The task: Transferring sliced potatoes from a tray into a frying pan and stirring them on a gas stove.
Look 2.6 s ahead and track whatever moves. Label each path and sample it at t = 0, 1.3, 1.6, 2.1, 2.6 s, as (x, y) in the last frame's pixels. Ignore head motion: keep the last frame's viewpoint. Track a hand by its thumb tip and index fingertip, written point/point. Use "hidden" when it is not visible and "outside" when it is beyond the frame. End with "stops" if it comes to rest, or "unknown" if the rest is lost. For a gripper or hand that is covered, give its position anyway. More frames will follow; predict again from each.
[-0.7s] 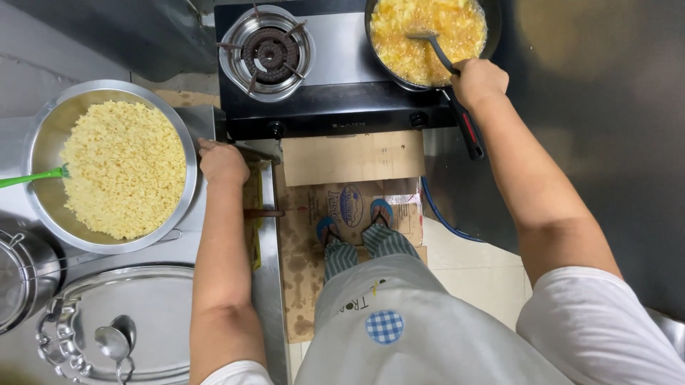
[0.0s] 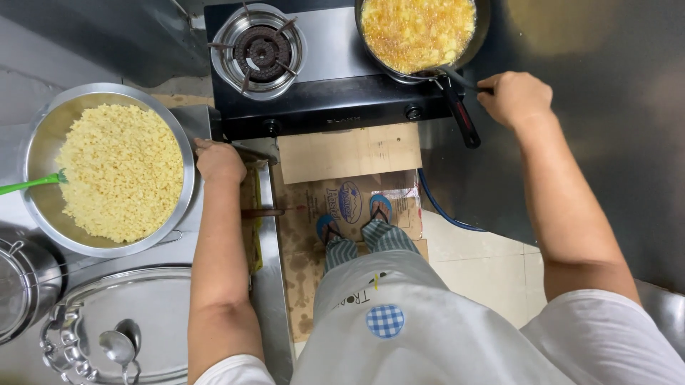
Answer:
dark gray spatula: (451, 74) (452, 32) (447, 55) (455, 74) (443, 41)
left hand: (229, 168)/(204, 139) (235, 163)/(212, 145) (235, 162)/(223, 159) (233, 165)/(208, 142) (236, 176)/(207, 147)
right hand: (479, 93)/(478, 85) (466, 65)/(458, 68) (457, 80)/(454, 81) (475, 97)/(476, 87) (459, 64)/(461, 57)

